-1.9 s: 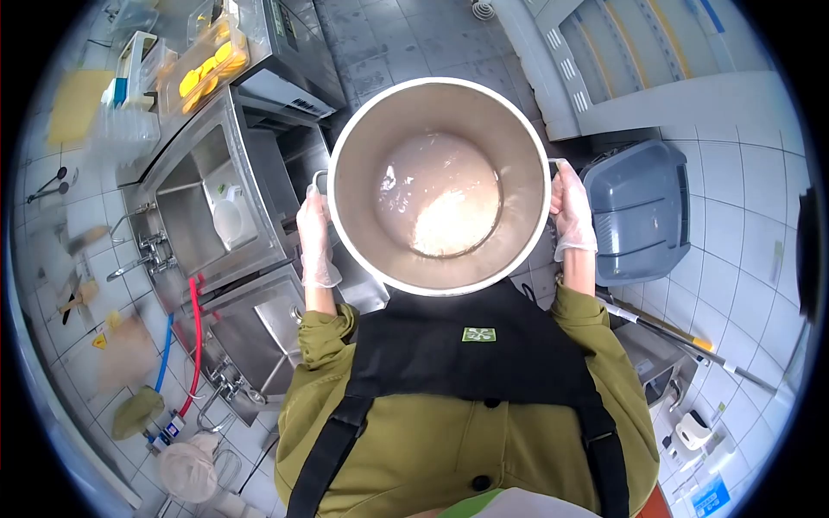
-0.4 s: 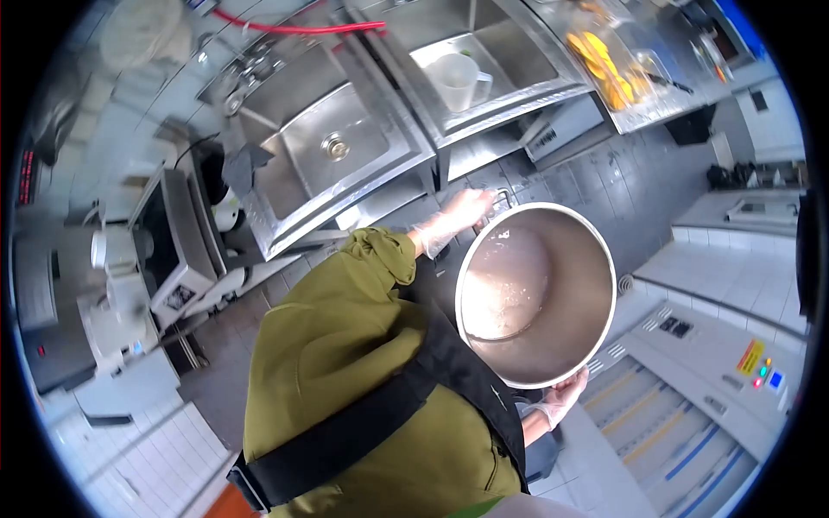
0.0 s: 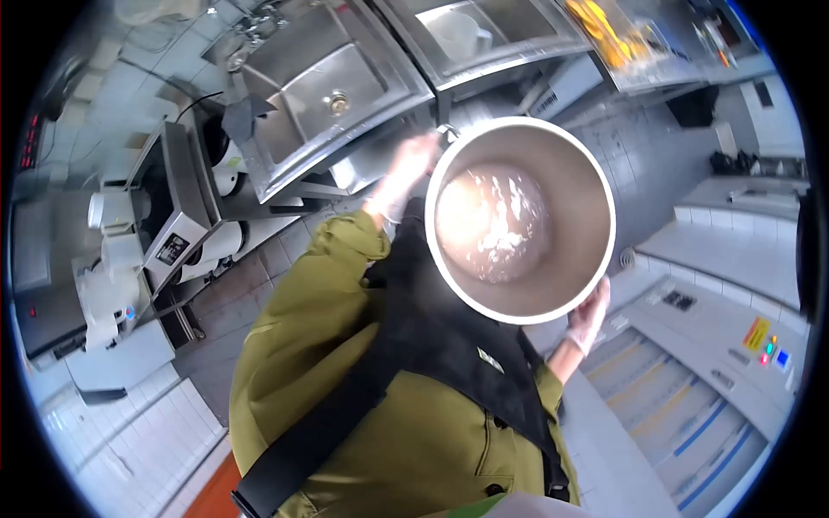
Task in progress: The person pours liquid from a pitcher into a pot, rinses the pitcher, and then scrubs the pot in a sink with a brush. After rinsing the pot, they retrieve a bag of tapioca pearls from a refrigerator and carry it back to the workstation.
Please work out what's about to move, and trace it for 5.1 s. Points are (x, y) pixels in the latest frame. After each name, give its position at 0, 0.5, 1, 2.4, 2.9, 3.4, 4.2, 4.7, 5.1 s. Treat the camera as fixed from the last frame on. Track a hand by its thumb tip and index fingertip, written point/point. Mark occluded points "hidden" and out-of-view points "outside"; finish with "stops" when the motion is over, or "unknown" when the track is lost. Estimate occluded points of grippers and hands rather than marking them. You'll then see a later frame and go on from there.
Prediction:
large stainless steel pot: (518, 220) (510, 240) (512, 227) (654, 70) (667, 52) (667, 41) (664, 38) (659, 49) (674, 44)
left hand: (436, 136)/(439, 155) (426, 161)/(430, 180) (429, 150)/(431, 171) outside outside outside outside outside outside
right hand: (606, 280)/(591, 268) (601, 287)/(594, 298) (608, 276)/(597, 293) (727, 127)/(724, 130) (730, 103)/(727, 104) (725, 91)/(721, 91) (726, 81)/(725, 89) stops

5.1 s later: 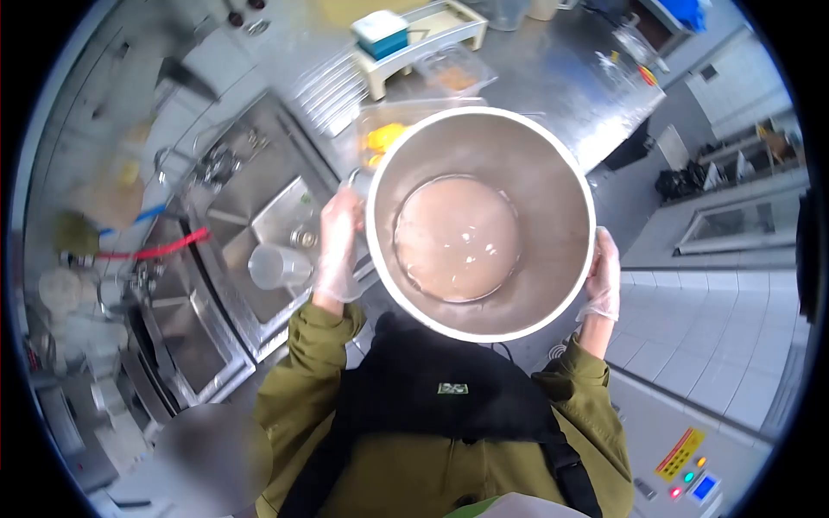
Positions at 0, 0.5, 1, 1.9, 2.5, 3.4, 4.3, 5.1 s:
large stainless steel pot: (479, 225) (482, 222) (445, 220) stops
clear plastic pitcher: (278, 267) (278, 267) (273, 255) (209, 343) (212, 348) stops
steel colander bowl: hidden hidden hidden (35, 338) (35, 338) (119, 354) (288, 228) (284, 231)
left hand: (349, 184)/(359, 201) (313, 205)/(326, 209) (268, 261)/(278, 262) (209, 350)/(212, 348) (56, 375)/(61, 357) (117, 408)/(114, 397) (296, 256)/(304, 256) (257, 135)/(265, 143)
right hand: (606, 224)/(599, 240) (607, 223)/(590, 220) (584, 313)/(577, 310) (265, 252)/(265, 256) (246, 336)/(246, 340) (326, 405)/(329, 406) (425, 367)/(430, 365) (419, 358)/(423, 358)

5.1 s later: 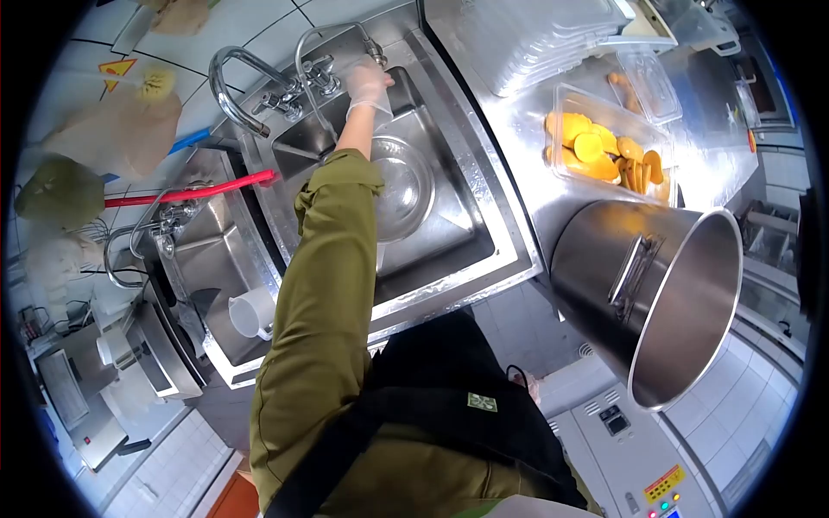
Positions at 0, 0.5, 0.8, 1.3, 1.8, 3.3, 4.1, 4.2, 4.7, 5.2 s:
large stainless steel pot: (646, 298) (649, 304) (664, 321) (637, 348) (448, 399) (340, 375) (337, 341) (336, 338) (338, 331) (340, 325)
left hand: (375, 59)/(383, 72) (566, 248)/(570, 237) (641, 251)/(636, 264) (545, 392)/(545, 394) (319, 507)/(337, 512) (211, 403)/(214, 414) (201, 318)/(195, 324) (201, 312)/(196, 318) (207, 289)/(197, 293) (213, 270)/(207, 270)
right hand: (518, 378)/(520, 378) (689, 380)/(684, 364) (714, 353)/(707, 335) (725, 352)/(722, 370) (601, 377)/(605, 390) (439, 286)/(463, 293) (443, 254)/(465, 254) (442, 251)/(464, 251) (445, 263)/(449, 253) (455, 268)/(457, 251)

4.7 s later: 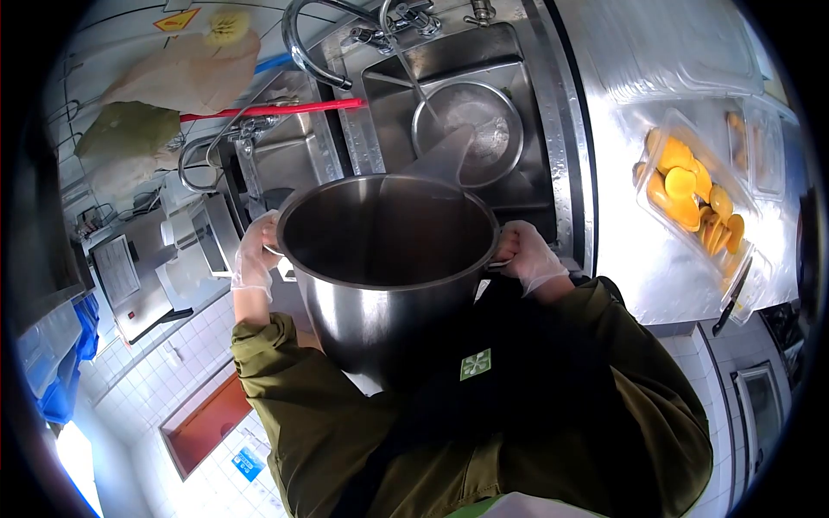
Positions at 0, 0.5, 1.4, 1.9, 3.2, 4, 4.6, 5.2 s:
large stainless steel pot: (387, 272) (393, 265) (398, 255) (399, 252) (401, 244) (402, 249) (403, 235) (403, 233)
left hand: (276, 218)/(267, 222) (285, 200)/(279, 202) (300, 168)/(293, 167) (306, 155)/(298, 154) (304, 148)/(299, 145) (308, 142)/(306, 139) (319, 114)/(310, 115) (325, 115)/(314, 114)
right hand: (499, 245)/(506, 238) (507, 251)/(513, 239) (513, 238)/(518, 227) (511, 226)/(513, 222) (513, 238)/(526, 231) (520, 201)/(533, 208) (519, 200)/(531, 205) (515, 204)/(526, 211)

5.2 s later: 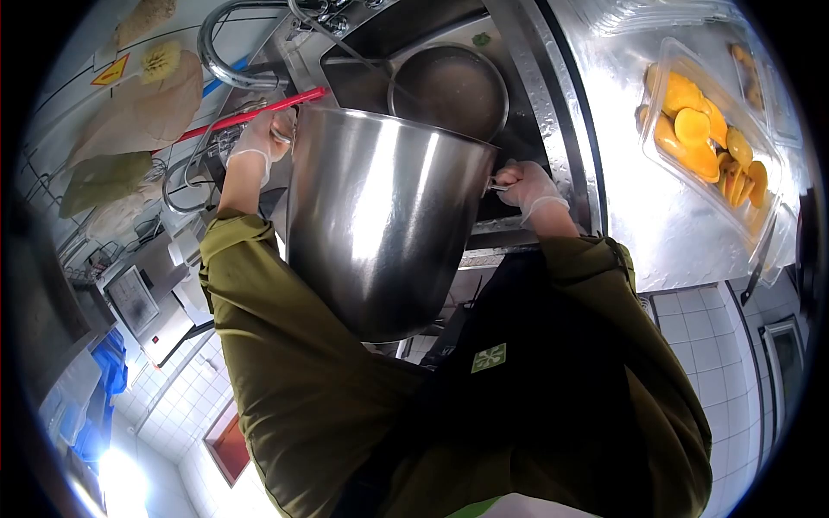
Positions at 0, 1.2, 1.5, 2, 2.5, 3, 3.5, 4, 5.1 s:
large stainless steel pot: (385, 220) (381, 220) (382, 219) (386, 235) (362, 329) (370, 399) (325, 384) (245, 358) (237, 291)
clear plastic pitcher: hidden hidden hidden hidden hidden (313, 224) (313, 224) (315, 210) (638, 311)
left hand: (283, 113)/(271, 116) (272, 110)/(269, 111) (277, 108)/(271, 109) (250, 152)/(235, 168) (264, 386)/(274, 393) (338, 449)/(339, 441) (300, 434)/(303, 434) (216, 403)/(218, 406) (183, 361)/(181, 353)
right hand: (507, 169)/(520, 175) (500, 167)/(504, 173) (504, 178)/(511, 185) (508, 242)/(517, 209) (434, 293)/(453, 320) (366, 400)/(381, 408) (295, 353)/(306, 357) (318, 227)/(325, 219) (629, 357)/(635, 336)

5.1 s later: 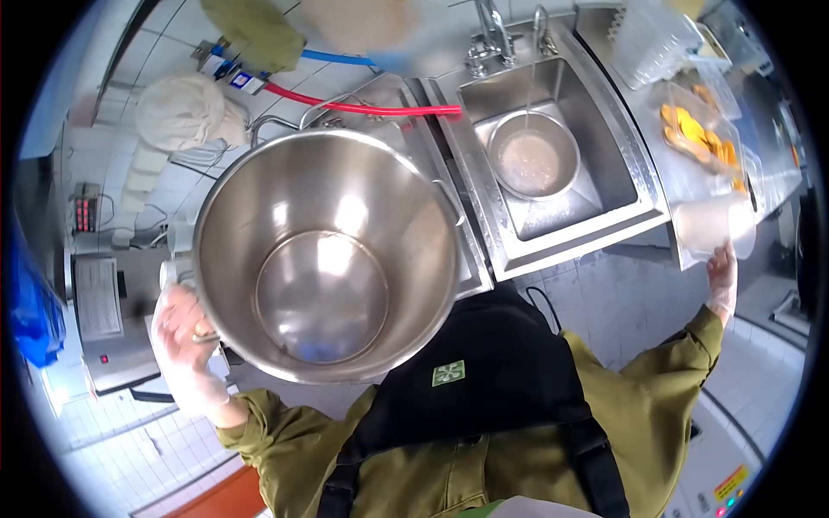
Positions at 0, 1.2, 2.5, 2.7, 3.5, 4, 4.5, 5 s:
large stainless steel pot: (326, 256) (362, 232) (380, 211) stops
yellow scrub brush with white handle: outside outside outside outside outside outside (384, 97) (372, 221)
left hand: (181, 312)/(186, 293) (256, 226)/(266, 232) (289, 219)/(297, 213) (284, 258)/(293, 256) (305, 198)/(321, 196) outside unknown
right hand: (729, 242)/(722, 237) (428, 221)/(423, 236) (324, 134)/(331, 122) (327, 131)/(333, 122) (157, 354)/(156, 328) (446, 407)/(360, 299) unknown

